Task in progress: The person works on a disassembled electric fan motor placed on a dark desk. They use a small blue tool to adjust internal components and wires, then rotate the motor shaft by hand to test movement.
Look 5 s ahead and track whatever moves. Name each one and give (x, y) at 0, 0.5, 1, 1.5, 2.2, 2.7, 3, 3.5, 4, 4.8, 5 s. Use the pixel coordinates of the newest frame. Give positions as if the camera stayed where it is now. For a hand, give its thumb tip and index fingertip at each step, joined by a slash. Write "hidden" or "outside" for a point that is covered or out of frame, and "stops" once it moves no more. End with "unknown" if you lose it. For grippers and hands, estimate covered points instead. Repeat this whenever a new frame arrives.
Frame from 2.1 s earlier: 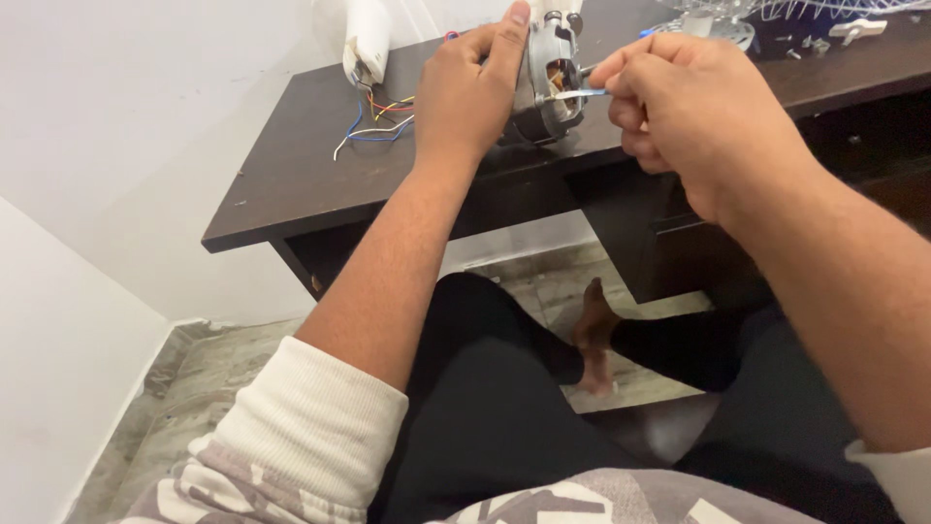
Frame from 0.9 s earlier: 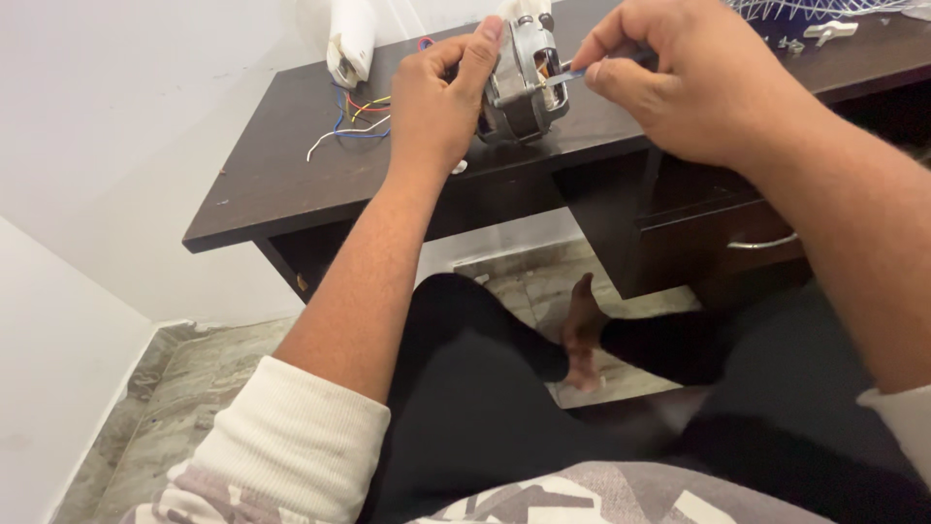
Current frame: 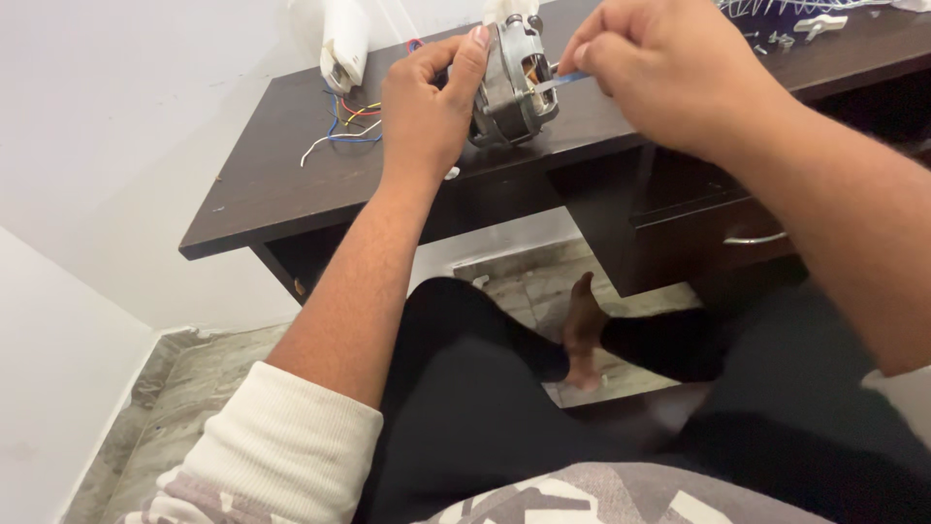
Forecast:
small thin blue tool: (575, 76) (587, 75) (587, 70) (554, 89) (566, 70) (565, 81) (548, 93) (579, 85) (568, 80) (578, 85) (582, 73)
right hand: (579, 53)/(572, 69) (575, 91)/(581, 75) (576, 87)/(576, 75) (568, 73)/(567, 85) (564, 76)/(570, 87) (559, 87)/(566, 89) (551, 82)/(555, 98) (551, 98)/(549, 87) (548, 93)/(546, 83) (545, 108)/(558, 76) (551, 100)/(554, 78)

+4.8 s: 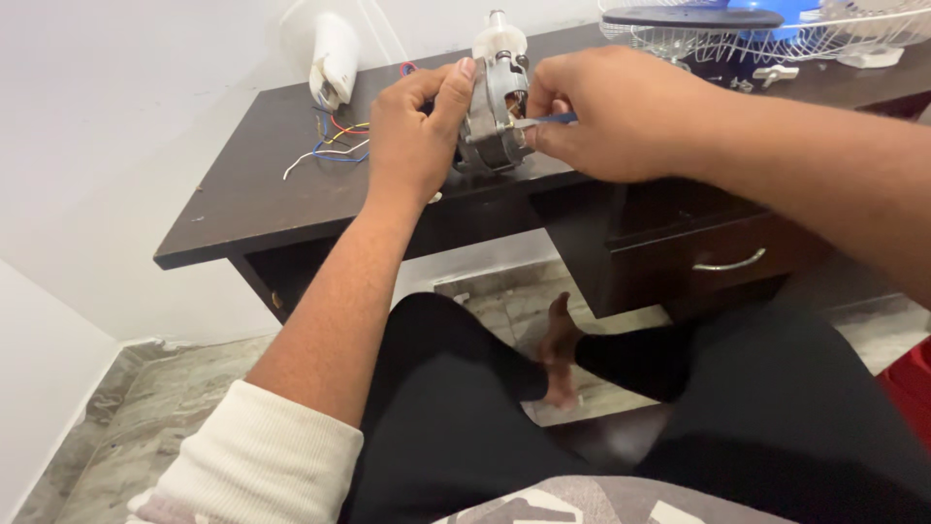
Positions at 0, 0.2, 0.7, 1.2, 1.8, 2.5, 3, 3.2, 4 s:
small thin blue tool: (556, 119) (560, 109) (530, 120) (578, 114) (567, 108) (563, 120) (564, 115) (562, 117) (525, 128)
right hand: (526, 139)/(538, 110) (531, 133)/(534, 112) (536, 116)/(532, 109) (571, 123)/(562, 121) (553, 110)/(533, 104) (550, 130)/(533, 118) (539, 126)/(544, 113) (540, 133)/(544, 120) (529, 122)/(540, 133)

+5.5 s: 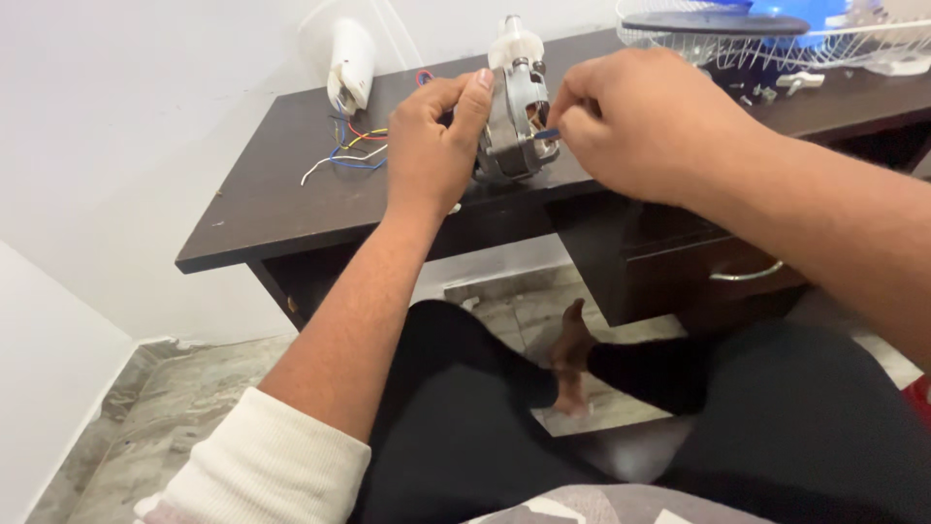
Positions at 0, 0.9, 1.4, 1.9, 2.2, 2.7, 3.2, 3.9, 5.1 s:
small thin blue tool: (551, 134) (581, 128) (579, 126) (552, 140) (560, 138) (573, 132) (543, 142) (554, 132) (560, 130)
right hand: (573, 112)/(558, 117) (569, 145)/(565, 123) (573, 138)/(558, 131) (565, 130)/(559, 133) (569, 150)/(560, 139) (558, 144)/(553, 132) (550, 136)/(553, 141) (553, 137)/(557, 122) (569, 139)/(564, 122)

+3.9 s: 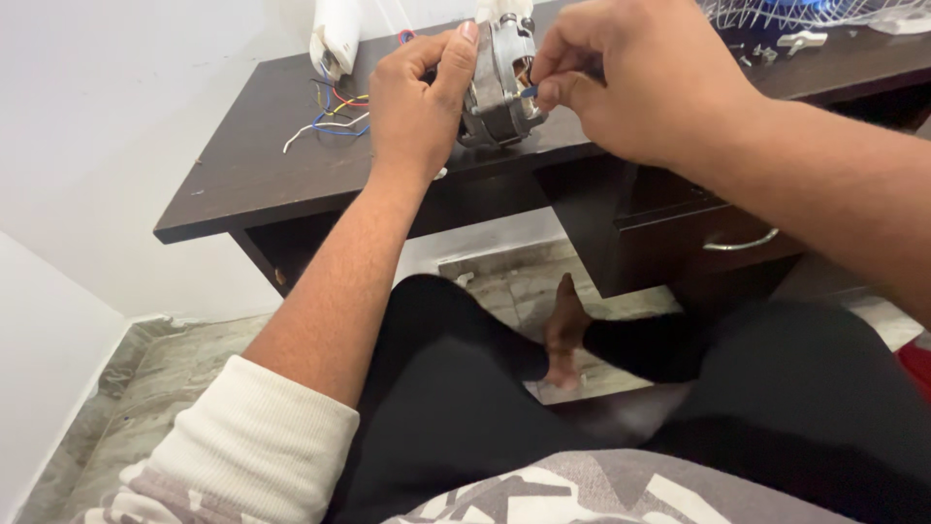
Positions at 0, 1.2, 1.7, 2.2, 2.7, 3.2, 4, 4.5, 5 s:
small thin blue tool: (547, 86) (553, 84) (545, 94) (547, 93) (555, 99) (554, 91) (546, 89) (569, 71) (532, 92)
right hand: (546, 91)/(551, 75) (563, 93)/(558, 75) (539, 81)/(539, 96) (564, 105)/(566, 108) (573, 89)/(558, 95) (564, 64)/(555, 85) (558, 89)/(551, 89) (547, 88)/(551, 84) (550, 86)/(544, 85)

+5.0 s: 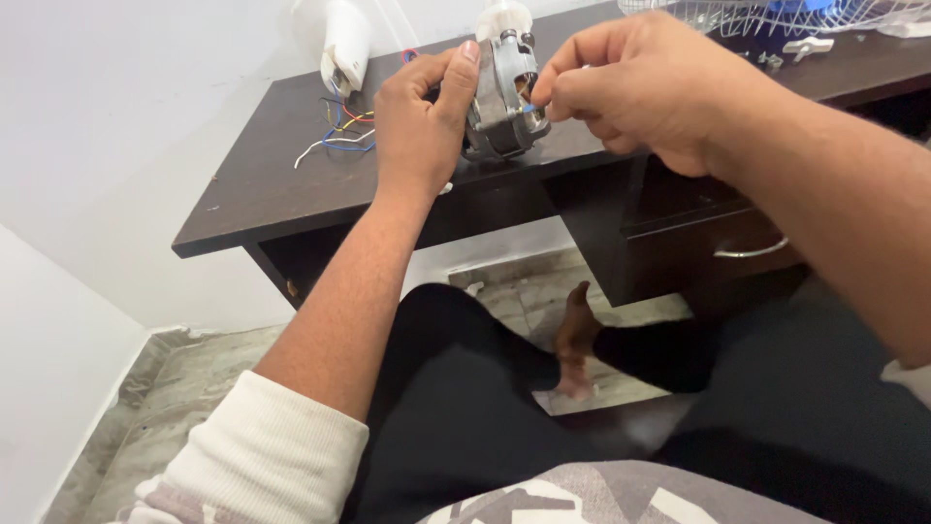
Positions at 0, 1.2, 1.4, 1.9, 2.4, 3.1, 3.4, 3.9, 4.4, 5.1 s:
small thin blue tool: (535, 106) (547, 105) (554, 98) (578, 96) (540, 106) (540, 114) (573, 103) (553, 104) (563, 120) (564, 95)
right hand: (553, 100)/(547, 99) (553, 107)/(544, 111) (550, 105)/(549, 106) (555, 116)/(559, 95) (548, 110)/(552, 108) (548, 106)/(553, 110) (554, 118)/(557, 107) (541, 115)/(550, 104) (537, 95)/(532, 122) (587, 96)/(568, 112)

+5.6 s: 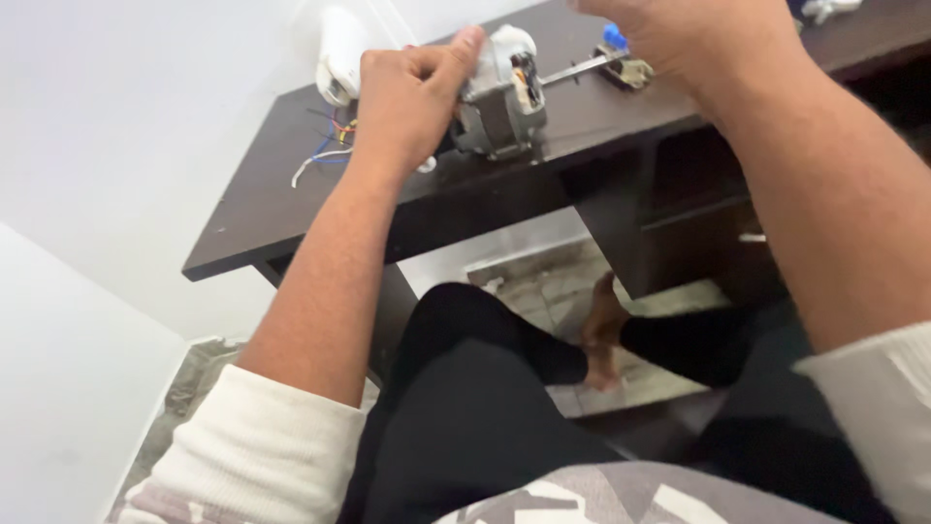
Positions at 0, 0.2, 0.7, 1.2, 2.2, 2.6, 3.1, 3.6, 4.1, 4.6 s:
gray metal fan motor: (499, 99) (499, 104) (493, 83) (496, 88) (490, 80) (490, 80) (492, 79) (498, 85) stops
small thin blue tool: (541, 71) (542, 69) (545, 64) (531, 54) (547, 61) (527, 74) (539, 65) (546, 83) (514, 121) (534, 111)
left hand: (470, 36)/(457, 80) (495, 43)/(458, 21) (526, 107)/(480, 48) (527, 134)/(486, 21) (518, 145)/(481, 39) (518, 144)/(480, 39) (519, 145)/(481, 37) (523, 150)/(480, 27) (515, 155)/(484, 23) (525, 146)/(484, 13)
right hand: outside/(606, 4) outside/(561, 10) (554, 59)/(555, 54) (538, 47)/(534, 41) (541, 67)/(534, 59) (533, 73)/(528, 60) (538, 70)/(535, 58) (550, 95)/(552, 89) (533, 105)/(533, 133) (535, 116)/(535, 114)

